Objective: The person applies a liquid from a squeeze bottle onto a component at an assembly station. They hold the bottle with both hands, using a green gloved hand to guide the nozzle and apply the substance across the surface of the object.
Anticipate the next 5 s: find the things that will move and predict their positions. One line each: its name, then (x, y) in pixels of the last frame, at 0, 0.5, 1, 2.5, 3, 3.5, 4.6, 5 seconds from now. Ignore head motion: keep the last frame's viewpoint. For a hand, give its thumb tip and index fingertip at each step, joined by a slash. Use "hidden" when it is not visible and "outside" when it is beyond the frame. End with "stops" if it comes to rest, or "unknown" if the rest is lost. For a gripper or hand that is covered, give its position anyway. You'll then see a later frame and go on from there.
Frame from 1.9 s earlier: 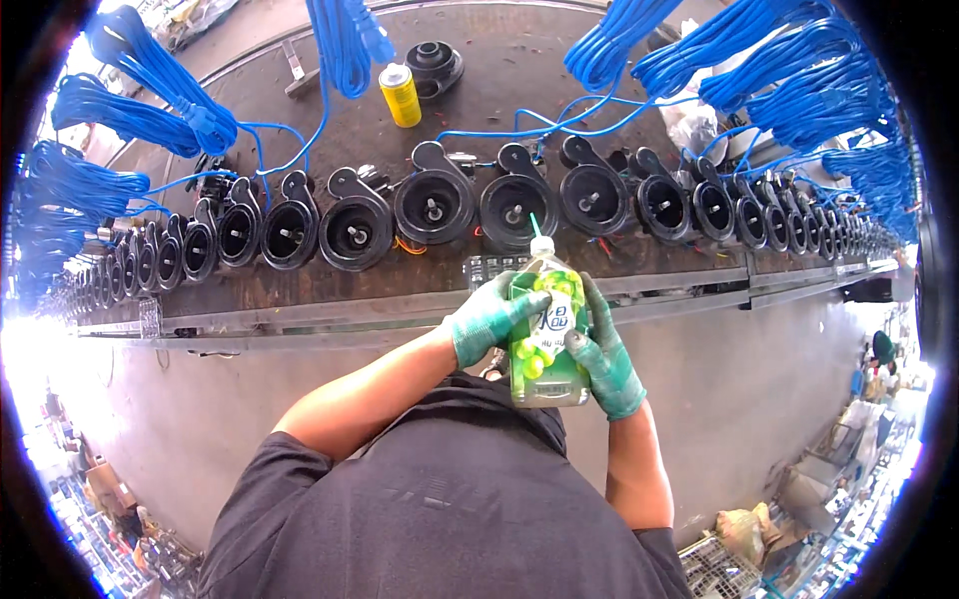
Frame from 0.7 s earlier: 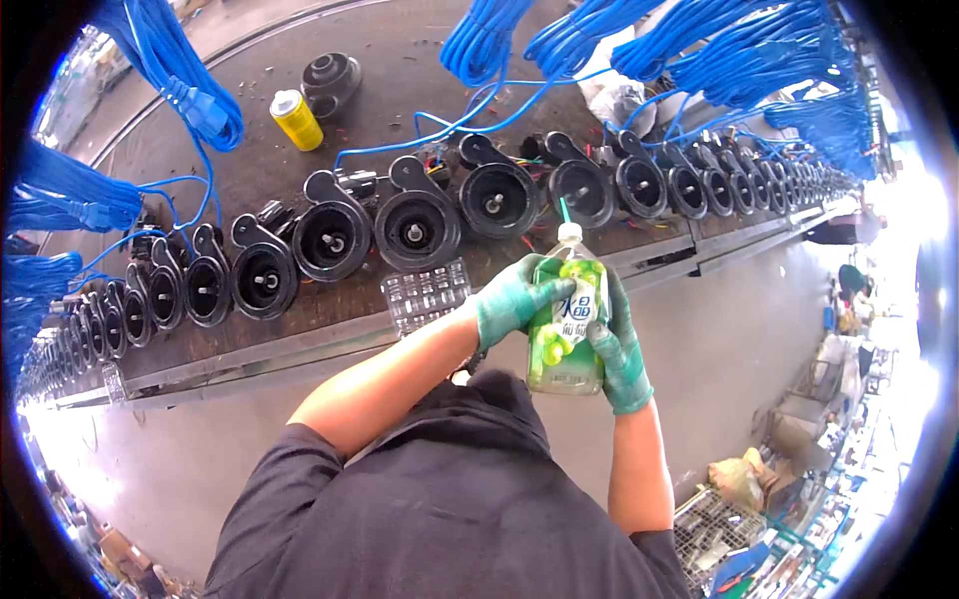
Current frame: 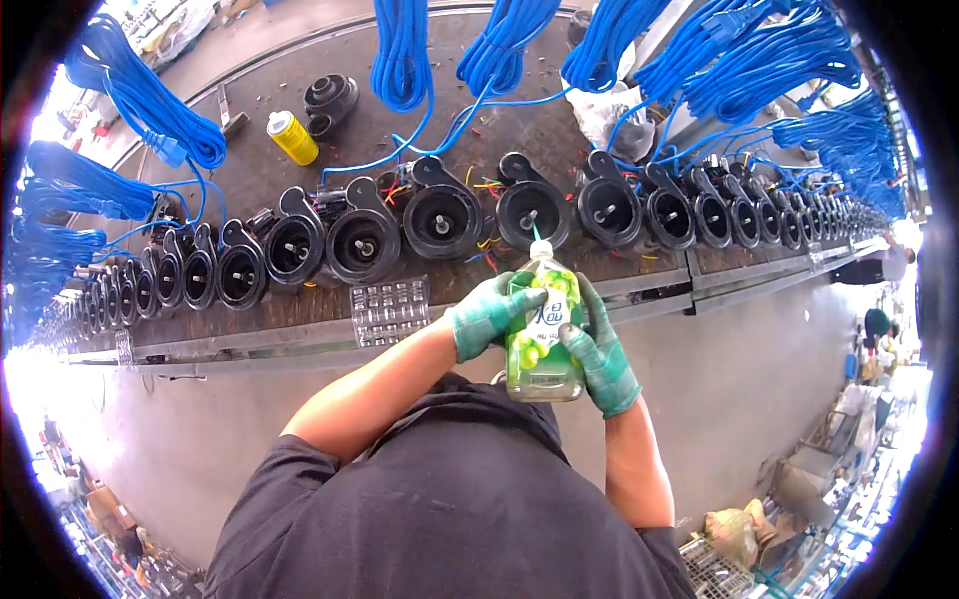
green-labeled plastic squeeze bottle: (544, 326) (619, 318) (623, 315) (724, 308) (730, 301) (744, 299) (766, 291) (782, 286)
left hand: (544, 291)/(550, 281) (625, 282)/(619, 276) (628, 277)/(623, 266) (728, 281)/(716, 273) (732, 275)/(717, 265) (747, 275)/(735, 271) (762, 269)/(746, 266) (781, 267)/(762, 261)
right hand: (563, 328)/(581, 273) (641, 318)/(648, 271) (644, 312)/(648, 263) (747, 306)/(738, 272) (751, 299)/(741, 261) (767, 297)/(758, 271) (785, 284)/(767, 253) (801, 284)/(786, 248)

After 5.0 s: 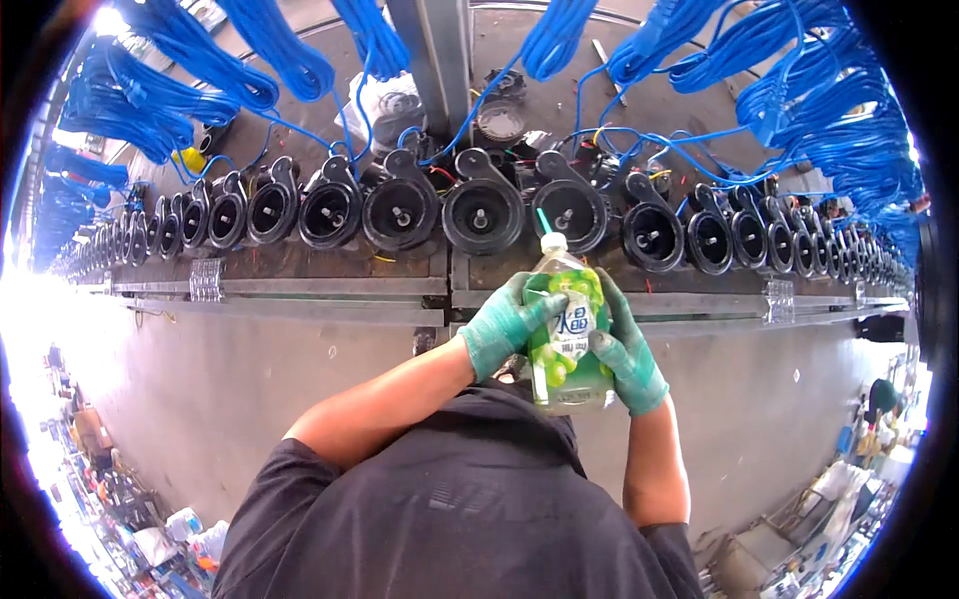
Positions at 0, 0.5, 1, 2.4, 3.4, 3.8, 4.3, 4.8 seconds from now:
green-labeled plastic squeeze bottle: (568, 328) (589, 330) (632, 341) (688, 346) (748, 333) (751, 324) (761, 330) (781, 326)
left hand: (564, 296)/(558, 282) (588, 295)/(584, 286) (638, 311)/(628, 301) (697, 316)/(683, 304) (757, 307)/(746, 297) (757, 295)/(745, 289) (765, 304)/(750, 299) (786, 301)/(776, 296)
right hand: (591, 333)/(603, 266) (612, 326)/(619, 276) (658, 349)/(668, 292) (714, 350)/(718, 301) (770, 334)/(764, 293) (773, 319)/(767, 285) (787, 327)/(777, 295) (801, 323)/(793, 295)

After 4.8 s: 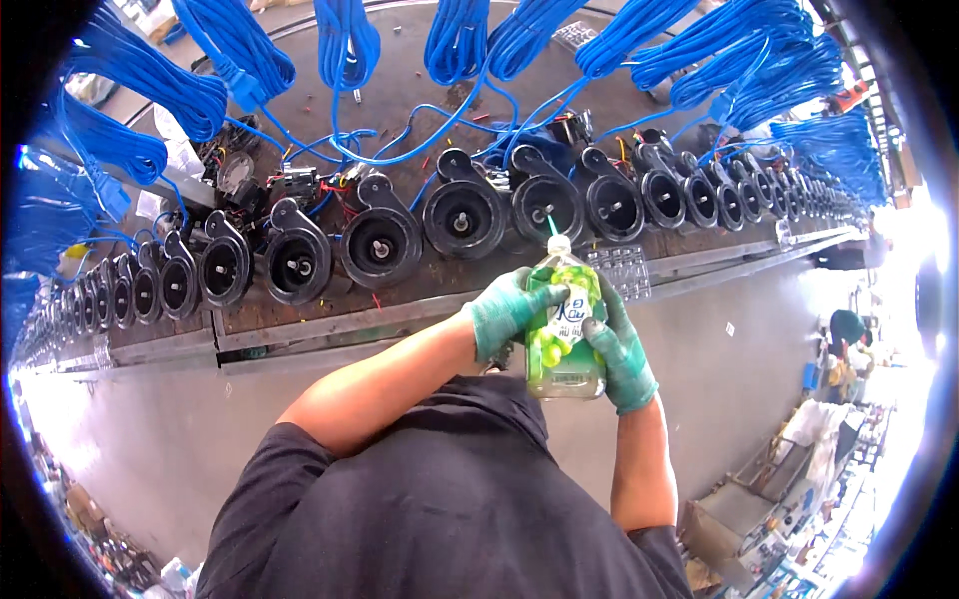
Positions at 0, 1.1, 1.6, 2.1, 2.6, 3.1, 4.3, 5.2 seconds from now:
green-labeled plastic squeeze bottle: (565, 323) (636, 304) (664, 308) (680, 286) (697, 283) (717, 277) (741, 277) (762, 262)
left hand: (566, 288)/(566, 278) (636, 271)/(626, 260) (668, 275)/(659, 267) (687, 254)/(676, 250) (698, 253)/(689, 247) (718, 249)/(709, 246) (744, 252)/(733, 253) (765, 238)/(754, 235)
right hand: (588, 320)/(595, 273) (660, 298)/(651, 257) (693, 303)/(682, 264) (703, 280)/(692, 250) (722, 274)/(703, 241) (741, 266)/(724, 240) (760, 269)/(749, 247) (779, 253)/(762, 231)

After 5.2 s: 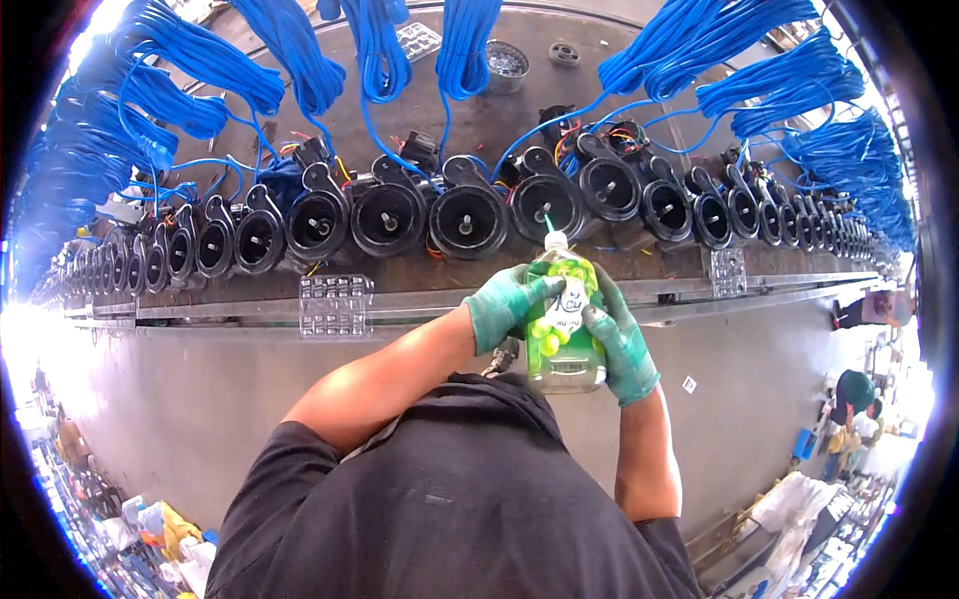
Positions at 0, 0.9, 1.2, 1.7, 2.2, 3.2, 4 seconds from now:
green-labeled plastic squeeze bottle: (563, 319) (626, 294) (627, 286) (655, 298) (677, 303) (719, 306) (747, 290)
left hand: (564, 279)/(569, 272) (629, 258)/(623, 255) (628, 248)/(626, 246) (661, 268)/(653, 263) (684, 269)/(675, 266) (721, 278)/(711, 272) (751, 265)/(743, 265)
right hand: (588, 309)/(592, 267) (656, 285)/(649, 247) (655, 273)/(646, 241) (687, 296)/(681, 259) (700, 296)/(694, 263) (744, 300)/(731, 268) (771, 283)/(759, 262)

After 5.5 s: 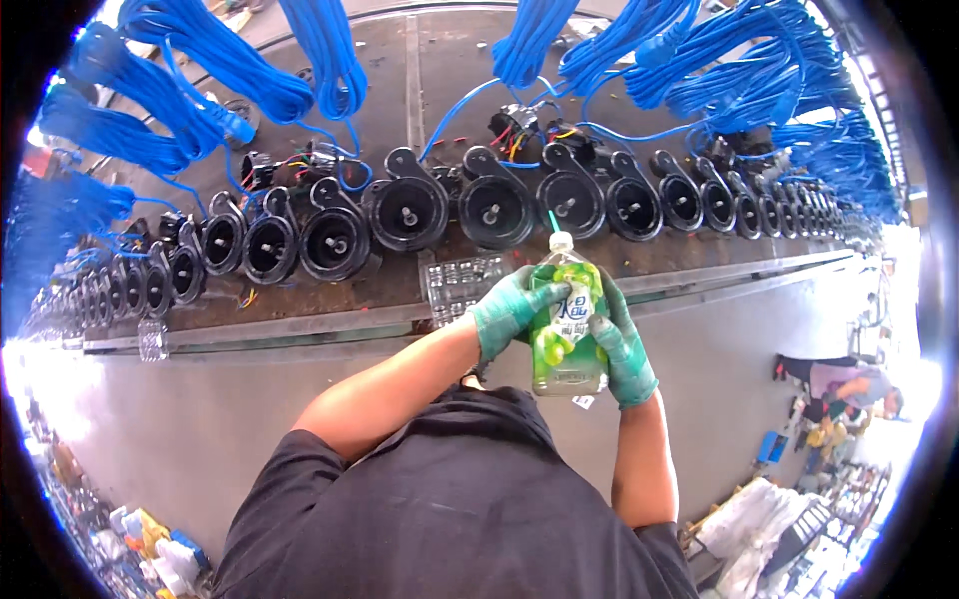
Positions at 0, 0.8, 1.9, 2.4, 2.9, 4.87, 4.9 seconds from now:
green-labeled plastic squeeze bottle: (568, 320) (603, 310) (677, 303) (706, 284) (715, 288) (771, 288) (773, 289)
left hand: (567, 285)/(569, 273) (601, 274)/(600, 265) (679, 272)/(670, 262) (704, 251)/(697, 251) (714, 257)/(710, 255) (774, 267)/(766, 264) (777, 268)/(769, 265)
right hand: (593, 315)/(599, 266) (627, 299)/(620, 259) (698, 300)/(689, 252) (728, 271)/(715, 243) (738, 279)/(723, 251) (789, 288)/(777, 262) (791, 289)/(780, 263)

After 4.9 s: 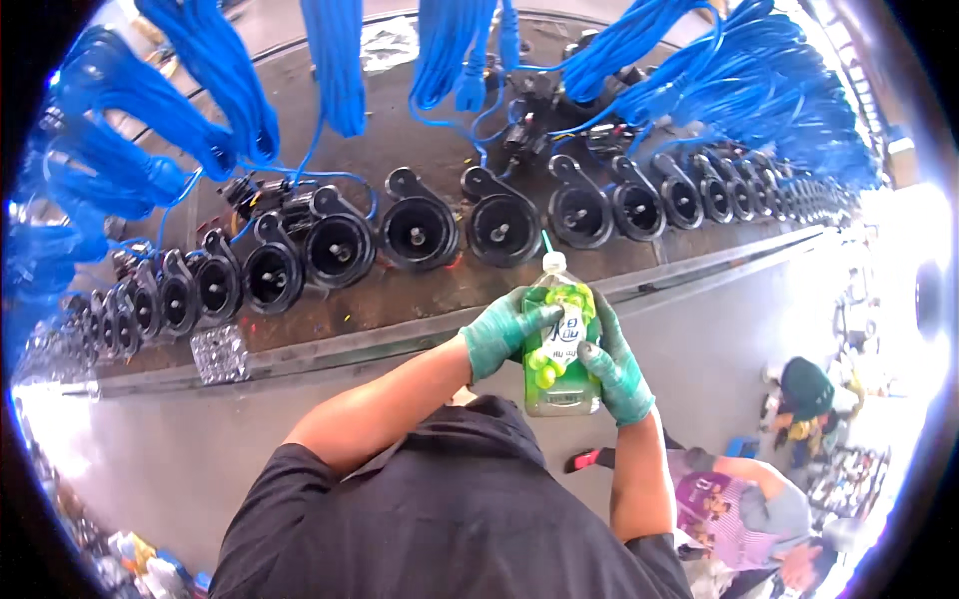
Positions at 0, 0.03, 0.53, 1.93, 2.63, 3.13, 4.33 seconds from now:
green-labeled plastic squeeze bottle: (560, 340) (567, 340) (597, 316) (669, 294) (704, 283) (722, 278) (757, 270)
left hand: (561, 306)/(569, 296) (569, 307)/(577, 297) (598, 278)/(603, 273) (665, 266)/(659, 261) (704, 253)/(697, 254) (720, 249)/(711, 246) (754, 247)/(746, 245)
right hand: (584, 344)/(593, 289) (590, 345)/(600, 291) (620, 311)/(621, 271) (697, 288)/(676, 252) (728, 270)/(712, 248) (743, 268)/(718, 240) (779, 264)/(761, 240)

